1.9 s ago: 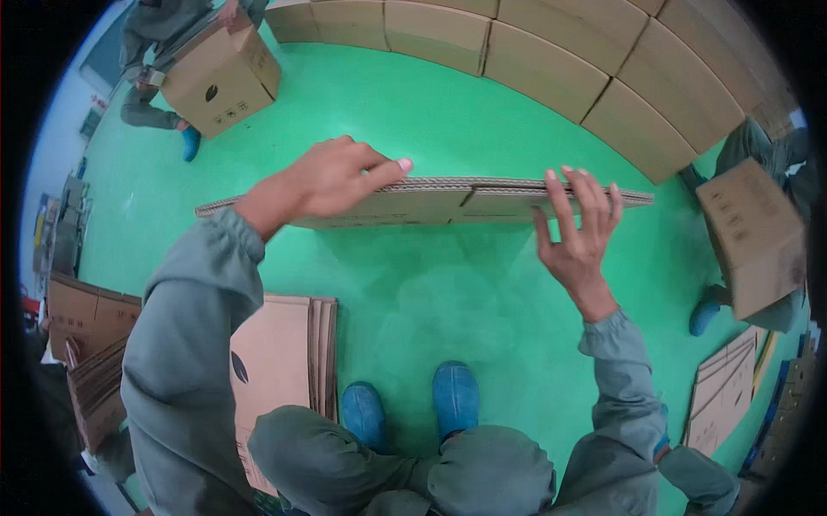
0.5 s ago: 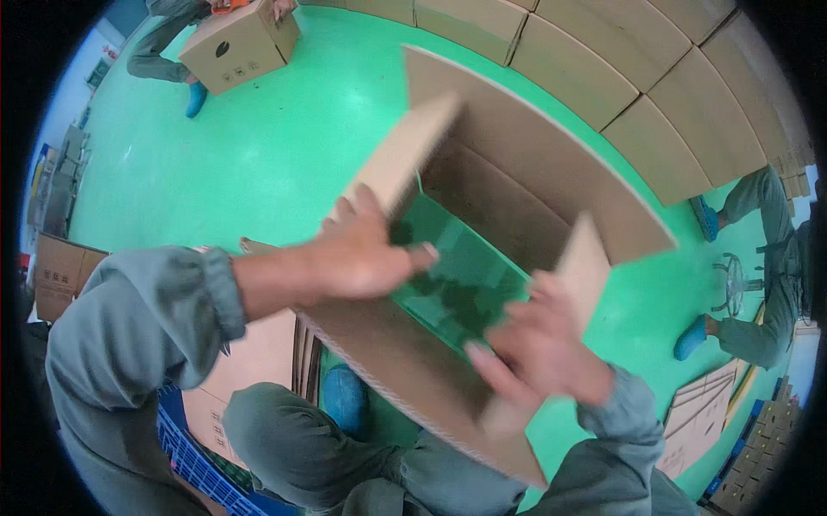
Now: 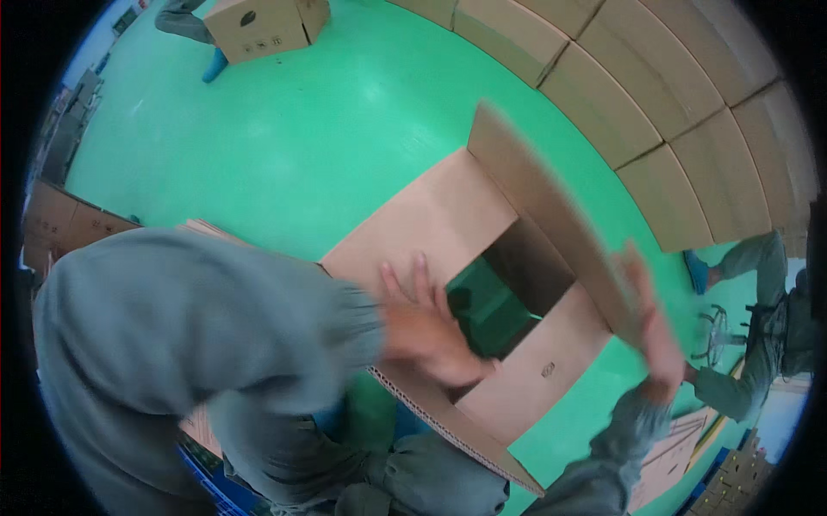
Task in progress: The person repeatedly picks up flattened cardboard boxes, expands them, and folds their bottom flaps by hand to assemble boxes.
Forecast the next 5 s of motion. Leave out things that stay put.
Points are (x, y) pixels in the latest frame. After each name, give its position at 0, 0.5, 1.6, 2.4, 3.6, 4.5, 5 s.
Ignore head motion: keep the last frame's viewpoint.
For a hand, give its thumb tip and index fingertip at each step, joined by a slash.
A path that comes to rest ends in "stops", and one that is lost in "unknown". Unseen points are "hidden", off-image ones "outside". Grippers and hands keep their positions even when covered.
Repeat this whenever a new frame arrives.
brown cardboard box: (478, 297) (562, 311) (687, 333) stops
brown cardboard box: (220, 349) (220, 349) (302, 308) (452, 201) (414, 229) (279, 9) (279, 9)
left hand: (487, 367)/(438, 300) (637, 320)/(660, 276) (442, 247)/(441, 185) (408, 140)/(369, 152) (420, 335)/(354, 289) (306, 308)/(291, 261) (297, 288)/(294, 226)
right hand: (627, 354)/(626, 289) (523, 423)/(585, 346) (381, 301)/(370, 286) (545, 221)/(576, 187) (513, 325)/(536, 228) (369, 262)/(377, 250) (277, 375)/(257, 364)

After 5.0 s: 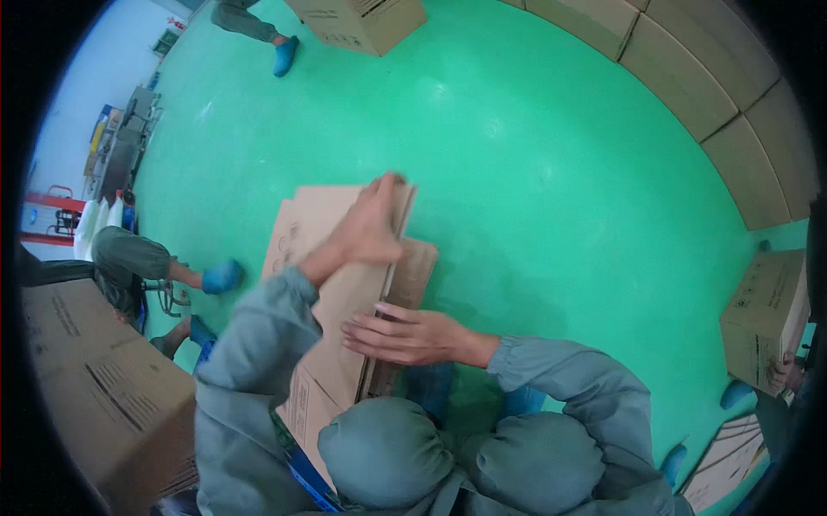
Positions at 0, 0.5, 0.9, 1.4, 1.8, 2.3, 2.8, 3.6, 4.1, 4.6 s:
brown cardboard box: (333, 310) (580, 203) (600, 148) (591, 223) (603, 246) (589, 247) (690, 370) (774, 376) stops
brown cardboard box: (411, 277) (411, 277) (411, 277) (411, 277) (411, 277) (411, 277) (411, 277) (372, 342) (415, 396) (716, 332)
left hand: (412, 254)/(409, 192) (502, 200)/(461, 189) (517, 55)/(473, 69) (608, 186)/(530, 130) (598, 295)/(565, 198) (677, 263)/(708, 193) (694, 433)/(713, 408) (495, 327)/(503, 292) (546, 316)/(563, 246) (643, 300)/(566, 254)
right hand: (386, 344)/(365, 332) (645, 225)/(660, 206) (687, 198)/(707, 192) (554, 297)/(582, 311) (766, 242)/(756, 214) (740, 315)/(706, 226) (662, 472)/(719, 430) (539, 364)/(539, 330) (496, 404)/(473, 398) (732, 323)/(750, 303)

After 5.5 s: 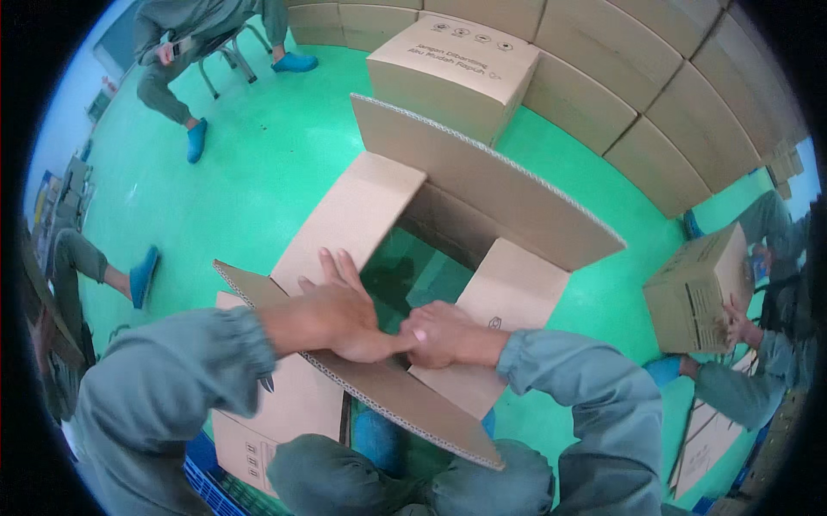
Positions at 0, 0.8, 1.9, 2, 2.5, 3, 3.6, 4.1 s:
brown cardboard box: (426, 284) (270, 239) (211, 153) stops
brown cardboard box: (284, 413) (284, 413) (276, 387) (275, 387) (358, 421) (574, 407) (505, 406) (541, 367)
left hand: (423, 332)/(359, 261) (503, 277)/(508, 201) (358, 362)/(359, 316) (356, 370)/(355, 324) (424, 357)/(442, 297) (424, 311)/(373, 305) (467, 229)/(426, 207) (370, 306)/(355, 203)
right hand: (414, 349)/(431, 352) (557, 320)/(567, 247) (421, 370)/(430, 345) (424, 374)/(433, 352) (364, 431)/(345, 419) (584, 363)/(601, 346) (504, 485)/(532, 486) (505, 452)/(525, 457)

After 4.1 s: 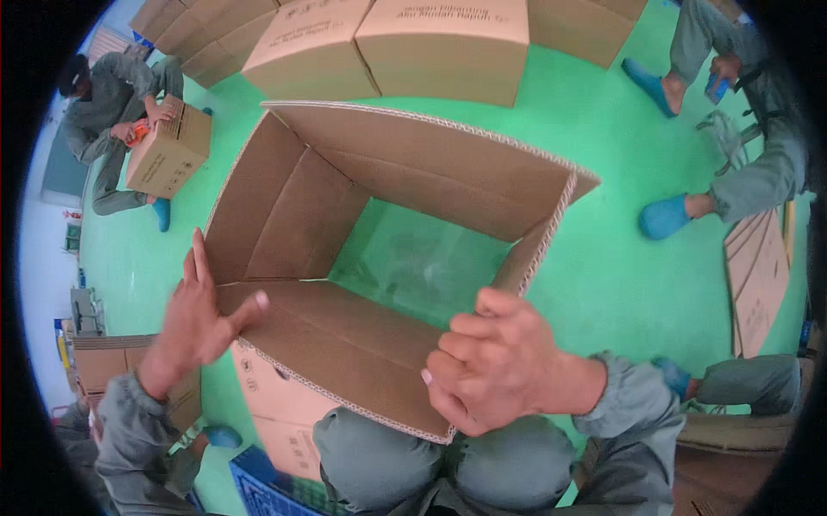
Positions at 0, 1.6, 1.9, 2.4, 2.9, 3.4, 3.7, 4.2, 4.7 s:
brown cardboard box: (394, 258) (518, 102) (646, 23) stops
brown cardboard box: (284, 413) (284, 413) (323, 270) (318, 140) (433, 3) outside outside outside (422, 40)
left hand: (247, 263)/(195, 192) (427, 191)/(393, 147) (376, 260)/(344, 217) (332, 112)/(358, 60) (485, 14)/(500, 20) outside/(490, 19) (490, 3)/(473, 18) (312, 12)/(305, 28) (424, 86)/(347, 58)
right hand: (429, 377)/(458, 379) (597, 175)/(568, 92) (632, 170)/(651, 131) (393, 168)/(384, 152) (452, 70)/(434, 30) (468, 36)/(458, 14) (440, 48)/(470, 40) (550, 91)/(580, 88) (431, 132)/(435, 131)

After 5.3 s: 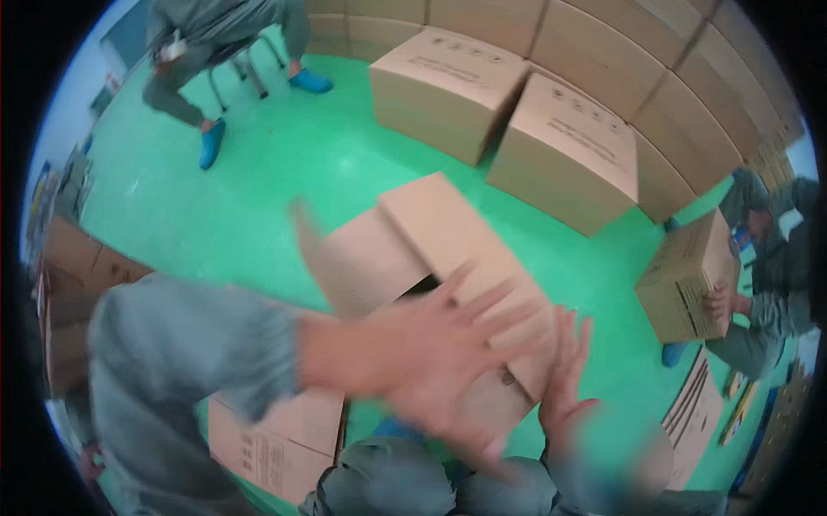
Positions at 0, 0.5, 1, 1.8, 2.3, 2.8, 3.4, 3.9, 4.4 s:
brown cardboard box: (433, 303) (344, 206) (457, 61) stops
brown cardboard box: (278, 432) (278, 432) (275, 393) (516, 316) (525, 323) (471, 343) (463, 355) (603, 347) (686, 332)
brown cardboard box: hidden hidden hidden (332, 449) (332, 449) (332, 449) (332, 449) (332, 449) (279, 400)
left hand: (490, 432)/(527, 324) (300, 188)/(274, 152) (345, 384)/(320, 325) (430, 264)/(403, 263) (388, 207)/(367, 193) (474, 359)/(397, 294) (485, 471)/(514, 388) (696, 336)/(707, 316) (366, 379)/(357, 334)
right hand: (552, 395)/(564, 313) (405, 285)/(422, 267) (401, 380)/(405, 366) (549, 295)/(562, 279) (555, 382)/(564, 381) (427, 402)/(437, 401) (527, 429)/(524, 341) (549, 454)/(567, 430) (494, 435)/(504, 412)

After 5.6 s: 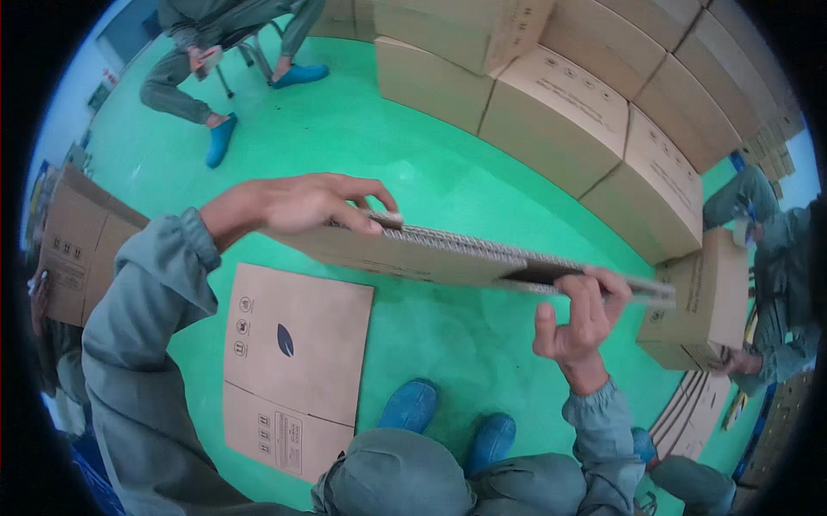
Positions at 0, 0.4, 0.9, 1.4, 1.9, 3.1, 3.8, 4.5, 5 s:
brown cardboard box: (459, 258) (426, 270) (440, 247) (405, 285) (446, 233) (332, 84) stops
brown cardboard box: (295, 368) (295, 368) (295, 368) (295, 368) (295, 368) (310, 316) (323, 355) (315, 312) (437, 323)
left hand: (381, 217)/(383, 211) (334, 160)/(335, 135) (477, 231)/(420, 178) (462, 355)/(439, 308) (504, 273)/(539, 201) (342, 307)/(343, 271) (338, 410)/(322, 412) (300, 411)/(291, 416) (245, 312)/(247, 304)
right hand: (544, 291)/(562, 274) (514, 405)/(548, 418) (416, 317)/(435, 316) (513, 292)/(530, 222) (524, 310)/(544, 290) (463, 321)/(470, 322) (438, 287)/(437, 272) (373, 269)/(382, 242) (538, 304)/(560, 286)

